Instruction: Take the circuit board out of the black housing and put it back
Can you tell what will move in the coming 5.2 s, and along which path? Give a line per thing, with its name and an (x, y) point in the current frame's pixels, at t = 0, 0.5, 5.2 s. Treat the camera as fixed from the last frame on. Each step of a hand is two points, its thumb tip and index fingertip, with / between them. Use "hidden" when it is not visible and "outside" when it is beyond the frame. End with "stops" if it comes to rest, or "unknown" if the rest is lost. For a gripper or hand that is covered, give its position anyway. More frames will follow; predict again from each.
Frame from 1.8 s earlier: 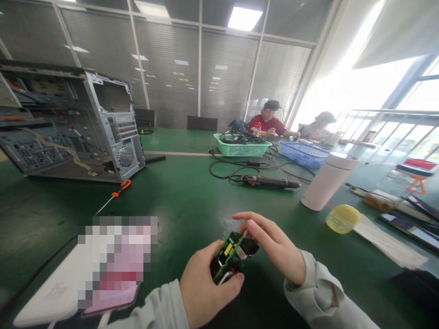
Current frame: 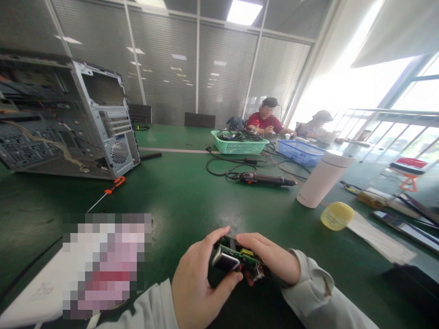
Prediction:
green circuit board with display: (237, 259) (233, 252) (317, 251)
black plastic housing: (416, 285) (416, 285) (315, 258)
left hand: (232, 269)/(227, 233) (224, 256)/(220, 225) (217, 256)/(219, 226)
right hand: (232, 235)/(235, 257) (236, 230)/(230, 256) (312, 263)/(315, 244)

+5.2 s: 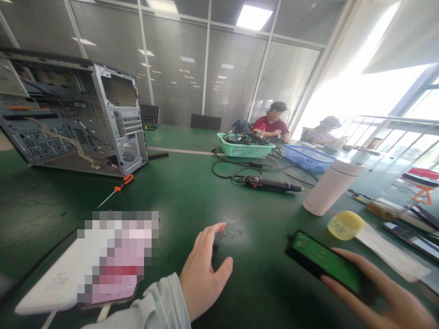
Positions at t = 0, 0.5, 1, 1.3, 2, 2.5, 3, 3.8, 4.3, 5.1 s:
green circuit board with display: (326, 260) (229, 232) hidden hidden hidden hidden (243, 244) (248, 247) (246, 247) (243, 261)
black plastic housing: (327, 266) (231, 240) (243, 237) (244, 245) (241, 253) (242, 236) (245, 251) (247, 253) (247, 254) (253, 265)
left hand: (224, 258)/(225, 228) (220, 245)/(213, 217) (229, 251)/(228, 227) (229, 246)/(226, 238) (218, 232)/(220, 255) (232, 253)/(225, 225) (225, 260)/(231, 243) (230, 249)/(234, 241) (230, 246)/(233, 241) (240, 275)/(244, 250)
right hand: (320, 272)/(324, 252) (239, 242)/(239, 220) (249, 221)/(252, 233) (253, 223)/(253, 251) (252, 230)/(261, 281) (255, 232)/(247, 218) (239, 260)/(246, 236) (242, 261)/(243, 236) (240, 257)/(244, 240) (247, 269)/(244, 255)

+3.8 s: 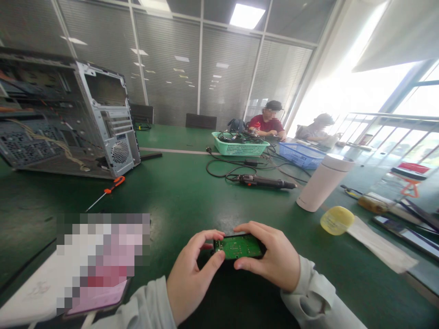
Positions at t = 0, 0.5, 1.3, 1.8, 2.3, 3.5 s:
green circuit board with display: (238, 247) (236, 247) (233, 261) (235, 260) (224, 247) (208, 234)
black plastic housing: (237, 253) (238, 254) (244, 265) (245, 266) (246, 269) (245, 232)
left hand: (220, 250)/(225, 241) (220, 246)/(224, 241) (230, 275)/(234, 250) (235, 268)/(231, 271) (212, 239)/(219, 247) (199, 231)/(210, 240)
right hand: (231, 262)/(234, 235) (230, 257)/(236, 239) (237, 269)/(235, 255) (236, 268)/(230, 239) (238, 270)/(234, 214) (241, 226)/(233, 234)

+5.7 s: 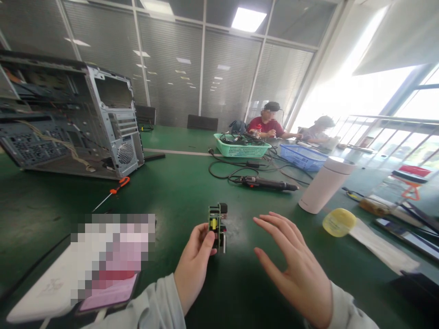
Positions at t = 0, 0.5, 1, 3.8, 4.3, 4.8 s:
green circuit board with display: (217, 228) (223, 249) (231, 243) hidden hidden (309, 227)
black plastic housing: (419, 292) (419, 292) (419, 292) hidden hidden (308, 233)
left hand: (216, 229)/(216, 228) (226, 257)/(224, 243) (229, 262)/(220, 225) (216, 255)/(224, 240) (216, 256)/(225, 240) (215, 255)/(220, 235)
right hand: (261, 242)/(256, 220) (233, 260)/(224, 232) (244, 242)/(237, 240) unknown

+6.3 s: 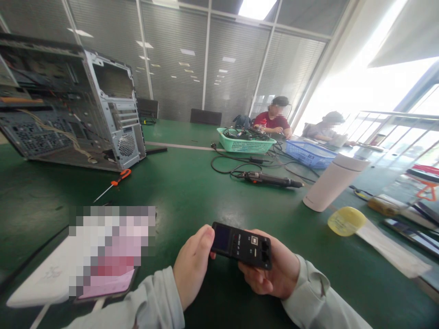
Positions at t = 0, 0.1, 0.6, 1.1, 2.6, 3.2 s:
green circuit board with display: hidden hidden (236, 228) (241, 235) (231, 262) (215, 227)
black plastic housing: (241, 246) (241, 246) (237, 237) (243, 239) (261, 288) (254, 234)
left hand: (209, 226)/(213, 251) (209, 226)/(213, 250) (223, 241)/(220, 222) (224, 244)/(223, 235) (230, 249)/(233, 261) (208, 225)/(220, 236)
right hand: (240, 228)/(238, 261) (240, 227)/(238, 262) (243, 235)/(242, 217) (239, 242)/(245, 224) (243, 245)/(237, 243) (255, 214)/(252, 219)

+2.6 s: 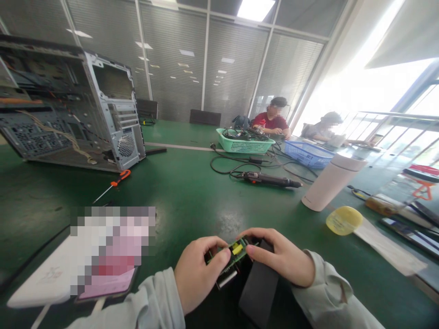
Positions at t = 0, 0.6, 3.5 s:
green circuit board with display: (230, 261) (215, 227) (226, 231)
black plastic housing: (259, 286) (253, 234) (414, 290)
left hand: (229, 249)/(233, 260) (208, 225)/(219, 236) (231, 243)/(225, 236)
right hand: (242, 244)/(236, 242) (254, 213)/(251, 219) (368, 263)/(355, 236)

